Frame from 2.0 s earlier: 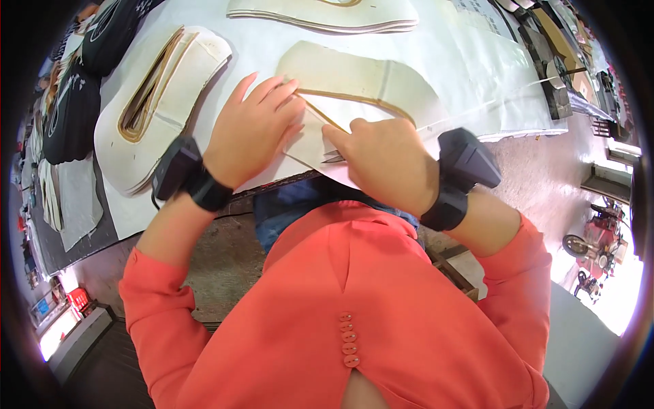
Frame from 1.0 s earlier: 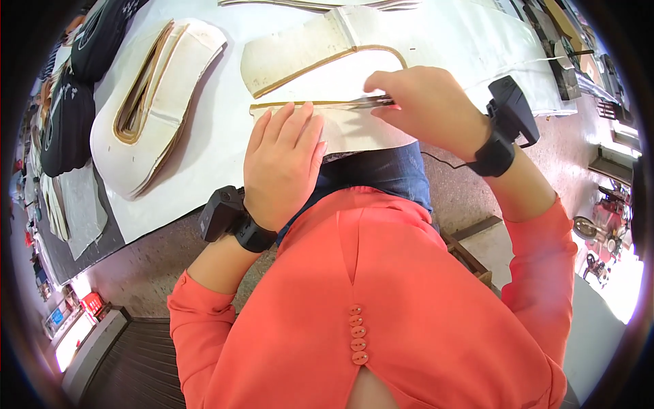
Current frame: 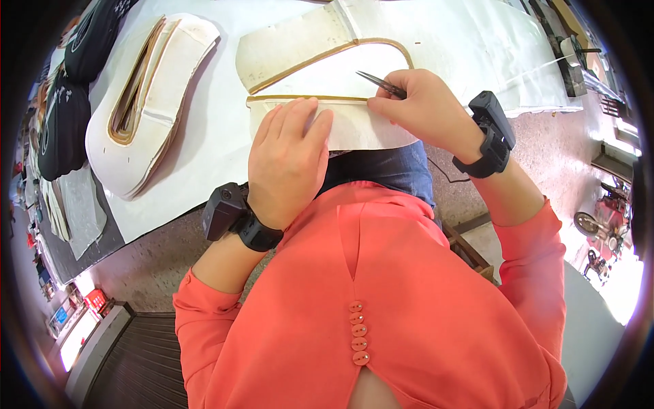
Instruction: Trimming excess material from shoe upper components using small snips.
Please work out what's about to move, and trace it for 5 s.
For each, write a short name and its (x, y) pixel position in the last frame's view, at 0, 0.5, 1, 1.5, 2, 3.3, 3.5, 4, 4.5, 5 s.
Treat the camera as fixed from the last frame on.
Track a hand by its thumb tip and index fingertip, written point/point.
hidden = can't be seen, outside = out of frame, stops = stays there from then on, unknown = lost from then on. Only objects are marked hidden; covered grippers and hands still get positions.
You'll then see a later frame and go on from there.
cream shoe upper with tan trim: (335, 108) (315, 102) (320, 101) (321, 103) (319, 103) (322, 104) (322, 102) (323, 104) (318, 93) (319, 96)
small metal thread snips: (386, 85) (379, 87) (410, 87) (410, 82) (429, 80) (423, 69) (423, 68) (427, 71) (417, 79) (420, 86)
thin white tape strip: (516, 75) (512, 74) (521, 79) (525, 73) (527, 74) (531, 71) (532, 71) (530, 67) (531, 73) (530, 76)
left hand: (317, 139)/(327, 112) (348, 144)/(367, 122) (352, 143)/(370, 124) (375, 140)/(389, 127) (385, 139)/(390, 129) (387, 132)/(397, 124) (390, 134)/(398, 124) (395, 129)/(404, 120) (375, 137)/(395, 124) (376, 143)/(392, 128)
right hand: (374, 101)/(388, 107) (373, 104)/(388, 107) (401, 104)/(410, 103) (402, 102)/(412, 102) (427, 103)/(427, 88) (416, 90)/(427, 88) (416, 91)/(427, 90) (421, 90)/(420, 85) (411, 99)/(419, 96) (412, 108)/(418, 104)

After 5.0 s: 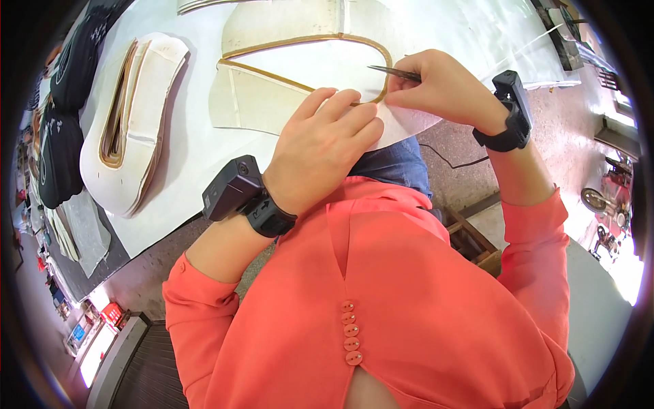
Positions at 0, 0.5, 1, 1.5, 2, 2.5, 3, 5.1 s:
cream shoe upper with tan trim: (294, 96) (301, 100) (303, 98) (277, 101) (276, 103) (278, 105) (284, 106) (218, 134)
small metal thread snips: (400, 73) (398, 67) (399, 48) (375, 84) (377, 75) (379, 75) (382, 61) (285, 100)
thin white tape strip: (519, 50) (519, 36) (526, 31) (502, 56) (503, 41) (503, 41) (510, 26) (492, 31)
left hand: (358, 138)/(373, 121) (367, 130)/(382, 118) (370, 130)/(384, 117) (337, 150)/(356, 135) (339, 149)/(353, 133) (348, 144)/(359, 126) (360, 134)/(373, 121) (289, 169)/(293, 150)
right hand: (394, 97)/(400, 92) (398, 89)/(407, 82) (398, 71)/(406, 65) (371, 104)/(379, 103) (368, 93)/(372, 86) (375, 95)/(386, 88) (382, 75)/(384, 66) (293, 118)/(297, 103)

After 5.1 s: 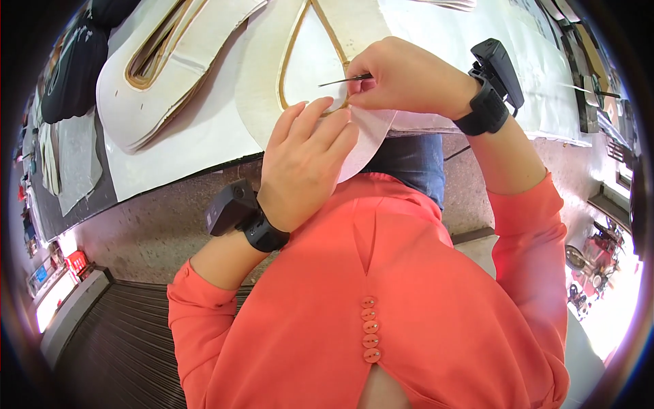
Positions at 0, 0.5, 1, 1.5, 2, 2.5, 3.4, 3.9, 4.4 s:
cream shoe upper with tan trim: (274, 87) (274, 86) (270, 85) (277, 72) (279, 70) (286, 64) (288, 63) (289, 63) (303, 63)
small metal thread snips: (353, 79) (366, 70) (356, 64) (353, 76) (359, 70) (368, 72) (368, 60) (378, 48) (377, 63)
left hand: (336, 145)/(347, 127) (341, 140)/(350, 129) (344, 137)/(352, 124) (329, 146)/(339, 134) (336, 140)/(350, 124) (336, 142)/(345, 132) (343, 134)/(353, 121) (346, 130)/(353, 120) (341, 144)/(353, 126)
right hand: (356, 98)/(361, 86) (365, 94)/(369, 84) (354, 88)/(362, 81) (354, 96)/(359, 86) (358, 92)/(366, 84) (364, 96)/(376, 91) (367, 83)/(372, 79) (372, 75)/(383, 70) (374, 82)/(380, 76)

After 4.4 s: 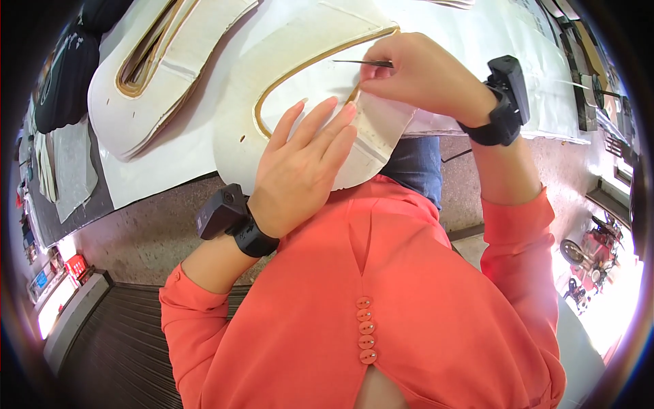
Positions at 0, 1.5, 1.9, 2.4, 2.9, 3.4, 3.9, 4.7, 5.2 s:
cream shoe upper with tan trim: (294, 65) (334, 89) (336, 88) (338, 88) (338, 88) (337, 87) (332, 85) stops
small metal thread snips: (371, 63) (400, 33) (398, 31) (398, 17) (407, 13) (440, 32) (417, 101) (430, 85) (433, 83)
thin white tape strip: (552, 81) (558, 79) (559, 77) (566, 73) (564, 69) (546, 66) (530, 83) (524, 81) (532, 98)
left hand: (336, 148)/(348, 129) (366, 103)/(370, 93) (369, 92)/(375, 80) (371, 88)/(379, 79) (371, 85)/(376, 80) (368, 76)/(391, 59) (379, 81)/(398, 64) (393, 99)/(403, 67) (395, 103)/(402, 68)
right hand: (368, 84)/(374, 77) (391, 53)/(393, 46) (389, 50)/(395, 44) (394, 45)/(393, 34) (399, 32)/(410, 29) (425, 44)/(422, 30) (432, 100)/(425, 87) (431, 90)/(451, 100) (437, 87)/(451, 96)

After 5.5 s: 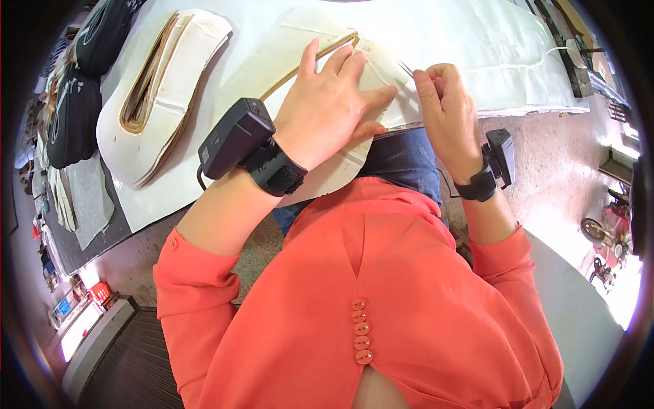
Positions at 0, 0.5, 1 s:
cream shoe upper with tan trim: (307, 97) (295, 125) (275, 109)
small metal thread snips: (409, 71) (399, 113) (371, 118)
left hand: (371, 120)/(391, 88) (200, 160)/(213, 156) (201, 181)/(200, 170)
right hand: (415, 72)/(427, 79) (385, 123)/(391, 110) (364, 129)/(369, 112)

